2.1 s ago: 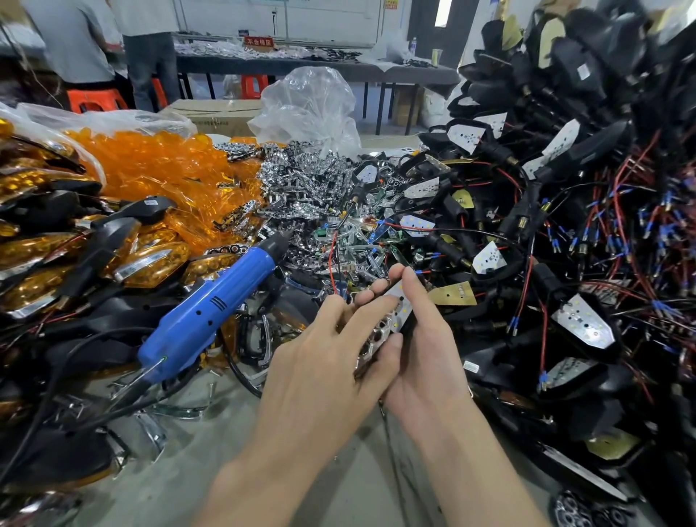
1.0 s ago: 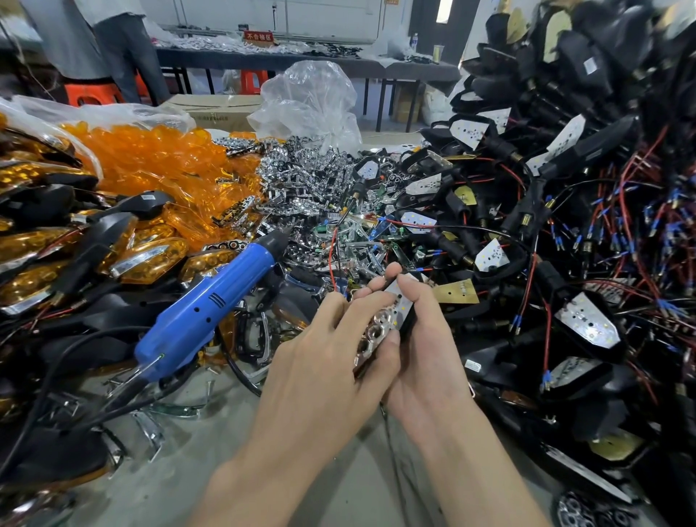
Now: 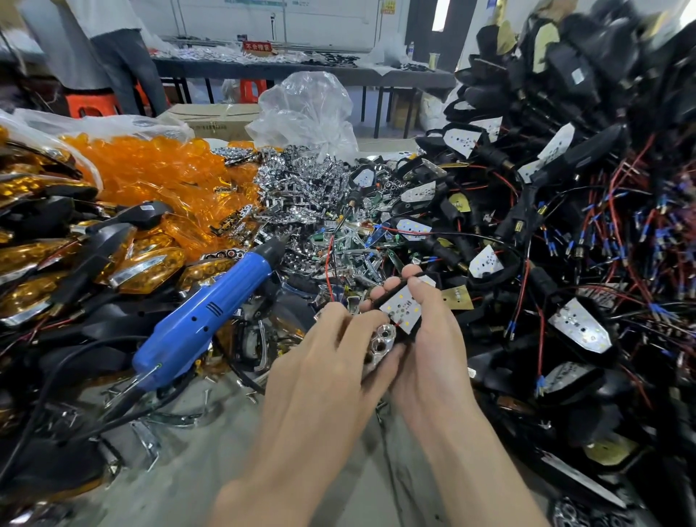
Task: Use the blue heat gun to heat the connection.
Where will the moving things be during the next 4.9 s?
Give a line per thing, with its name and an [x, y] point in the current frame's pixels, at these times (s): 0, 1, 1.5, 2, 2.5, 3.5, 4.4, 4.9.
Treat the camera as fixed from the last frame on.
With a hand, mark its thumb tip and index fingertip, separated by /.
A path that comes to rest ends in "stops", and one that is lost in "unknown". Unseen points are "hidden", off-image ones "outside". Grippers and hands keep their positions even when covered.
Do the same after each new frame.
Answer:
chrome multi-hole reflector: [380, 343] [379, 344] [380, 342] [286, 275] [318, 280] [336, 338] [311, 286] [339, 303]
left hand: [396, 341]/[382, 318] [396, 342]/[385, 319] [397, 350]/[398, 305] [295, 284]/[315, 265] [349, 289]/[337, 259] [346, 341]/[341, 321] [339, 302]/[328, 259] [376, 337]/[361, 280]
right hand: [401, 276]/[404, 276] [396, 279]/[394, 276] [398, 279]/[392, 275] [396, 281]/[394, 273] [402, 280]/[398, 271] [411, 277]/[400, 273] [417, 276]/[403, 273] [416, 274]/[401, 269]

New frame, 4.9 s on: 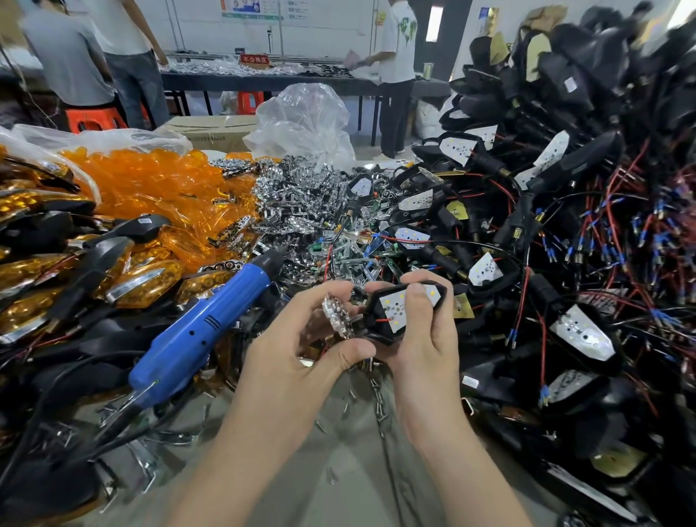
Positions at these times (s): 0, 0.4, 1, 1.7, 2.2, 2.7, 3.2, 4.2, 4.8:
black turn signal housing with LED board and wire: [401, 310] [392, 313] [387, 312] [384, 316] [393, 323] [391, 322] [382, 329] stops
chrome multi-hole reflector: [337, 317] [345, 322] [355, 324] [384, 312] [393, 318] [391, 318] [381, 325] stops
left hand: [376, 352]/[360, 294] [387, 348]/[367, 284] [372, 352]/[345, 269] [366, 338]/[351, 288] [360, 321]/[366, 294] [371, 332]/[373, 302] [360, 342]/[364, 312] [363, 337]/[363, 309] [367, 331]/[373, 305]
right hand: [416, 285]/[400, 281] [404, 291]/[387, 289] [376, 300]/[358, 293] [360, 306]/[360, 298] [394, 292]/[384, 286] [385, 293]/[377, 285] [375, 300]/[366, 293] [374, 301]/[362, 293] [375, 298]/[367, 288]

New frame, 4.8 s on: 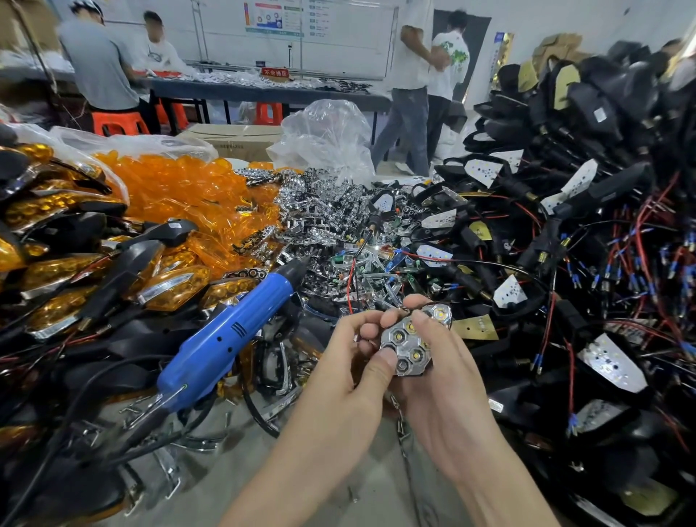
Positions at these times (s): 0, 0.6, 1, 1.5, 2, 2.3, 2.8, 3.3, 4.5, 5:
black turn signal housing with LED board and wire: [413, 344] [409, 345] [405, 351] [405, 350] [400, 352] [456, 335] [461, 340] [458, 344] [399, 358] [406, 354]
chrome multi-hole reflector: [412, 341] [408, 341] [404, 348] [404, 347] [399, 349] [458, 331] [463, 336] [459, 341] [397, 353] [402, 350]
left hand: [395, 347]/[403, 322] [390, 348]/[398, 325] [403, 353]/[417, 351] [404, 350]/[419, 349] [396, 356]/[407, 329] [412, 373]/[406, 354] [396, 390]/[377, 415] [387, 395]/[373, 418] [395, 358]/[400, 325] [409, 358]/[414, 333]
right hand: [406, 316]/[398, 306] [402, 316]/[394, 313] [397, 325]/[382, 322] [399, 322]/[388, 320] [398, 324]/[387, 321] [450, 299]/[458, 292] [455, 304]/[473, 296] [447, 313]/[466, 305] [406, 314]/[381, 333] [413, 317]/[391, 333]

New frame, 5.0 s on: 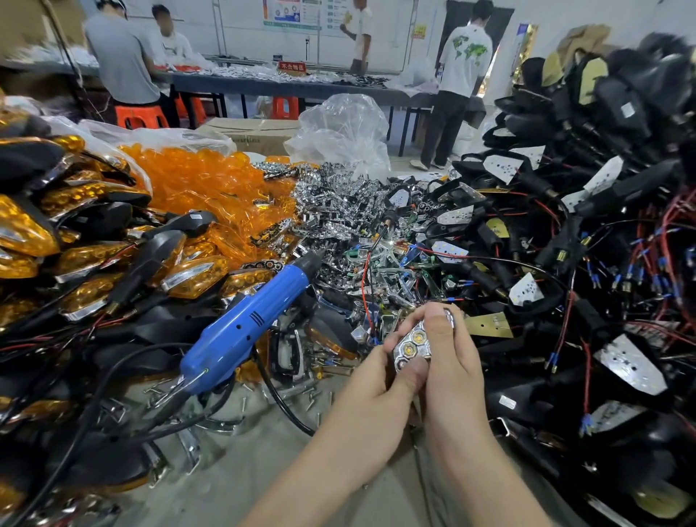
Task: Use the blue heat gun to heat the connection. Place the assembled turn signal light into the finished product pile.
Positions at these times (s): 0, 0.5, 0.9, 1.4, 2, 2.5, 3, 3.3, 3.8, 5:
black turn signal housing with LED board and wire: [420, 346] [420, 341] [457, 348] [419, 363] [408, 358] [404, 358] [405, 358] [408, 358] [404, 360] [400, 361]
chrome multi-hole reflector: [416, 342] [418, 338] [459, 342] [420, 356] [410, 351] [406, 350] [406, 351] [409, 350] [404, 353] [405, 341]
amber plastic lens: hidden hidden hidden hidden hidden hidden hidden [249, 200] [373, 317] [379, 344]
left hand: [423, 350]/[429, 325] [428, 348]/[432, 343] [293, 288]/[327, 323] [325, 295]/[346, 356] [322, 295]/[337, 289] [243, 236]/[226, 234] [250, 249]/[220, 249] [271, 210]/[236, 188] [374, 368]/[367, 308] [383, 375]/[368, 305]
right hand: [429, 310]/[406, 325] [424, 306]/[402, 320] [467, 294]/[453, 308] [413, 308]/[399, 319] [397, 320]/[393, 312] [391, 322]/[390, 311] [392, 321]/[389, 312] [395, 321]/[394, 312] [397, 305]/[377, 301] [374, 318]/[370, 321]

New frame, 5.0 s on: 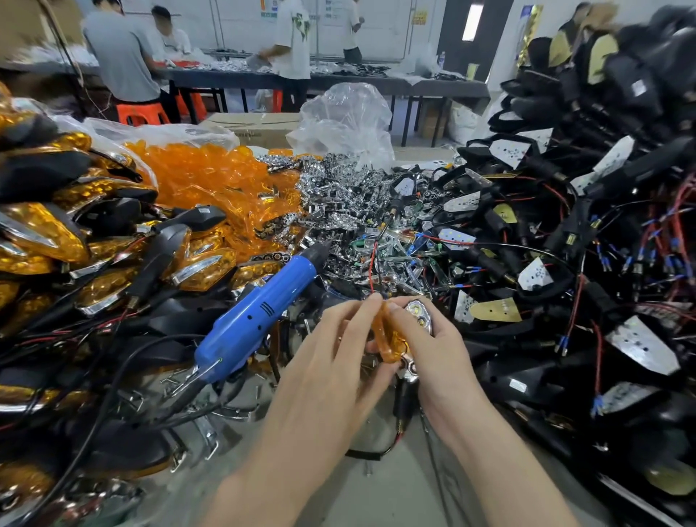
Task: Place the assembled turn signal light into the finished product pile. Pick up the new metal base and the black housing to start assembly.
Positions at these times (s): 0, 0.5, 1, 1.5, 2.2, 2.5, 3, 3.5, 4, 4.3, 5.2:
black turn signal housing with LED board and wire: [410, 348] [421, 335] [436, 319] [434, 321] [416, 333] [413, 335] [406, 335] [403, 333] [416, 350] [414, 352] [435, 358]
chrome multi-hole reflector: [414, 328] [422, 328] [434, 315] [430, 317] [406, 322] hidden hidden hidden hidden hidden hidden
amber plastic lens: [389, 331] [341, 321] [376, 340] [378, 343] [384, 327] [388, 329] [388, 333] [394, 328] [411, 326] [409, 328] [423, 343]
left hand: [393, 361]/[377, 293] [375, 345]/[342, 290] [412, 372]/[387, 322] [414, 378]/[389, 331] [405, 368]/[394, 316] [403, 367]/[399, 311] [407, 373]/[396, 322] [417, 369]/[399, 304] [426, 383]/[408, 307] [423, 377]/[404, 311] [434, 394]/[420, 338]
right hand: [383, 306]/[379, 309] [431, 281]/[403, 291] [452, 280]/[425, 266] [448, 284]/[421, 266] [410, 298]/[383, 284] [409, 296]/[380, 283] [384, 316]/[378, 299] [385, 290]/[390, 275] [422, 276]/[417, 292] [425, 278]/[414, 289] [455, 284]/[448, 311]

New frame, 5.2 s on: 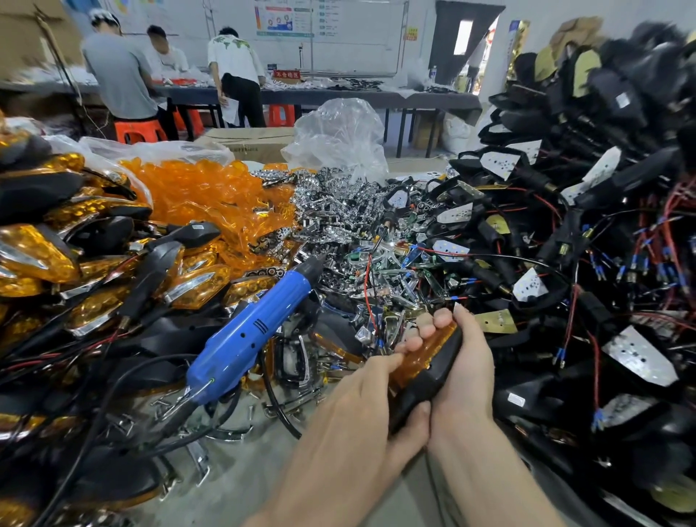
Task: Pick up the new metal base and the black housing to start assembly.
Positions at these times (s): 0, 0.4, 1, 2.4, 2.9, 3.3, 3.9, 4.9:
black turn signal housing with LED board and wire: [432, 374] [431, 369] [434, 376] [372, 388] [375, 383] [420, 358] [418, 356] [388, 377]
amber plastic lens: [419, 359] [417, 355] [424, 366] [371, 379] [374, 375] [425, 344] [422, 344] [390, 366]
curved chrome trim strip: hidden hidden hidden hidden hidden hidden [385, 261] [355, 322]
left hand: [432, 411]/[415, 353] [430, 413]/[406, 359] [417, 365]/[421, 354] [363, 339]/[394, 327] [356, 328]/[402, 333] [380, 264]/[390, 259] [388, 244]/[394, 218] [342, 321]/[339, 305]
right hand: [450, 296]/[444, 325] [444, 290]/[438, 324] [438, 289]/[420, 344] [375, 323]/[341, 343] [361, 314]/[348, 344] [430, 288]/[415, 300] [434, 288]/[408, 303] [380, 310]/[360, 326]

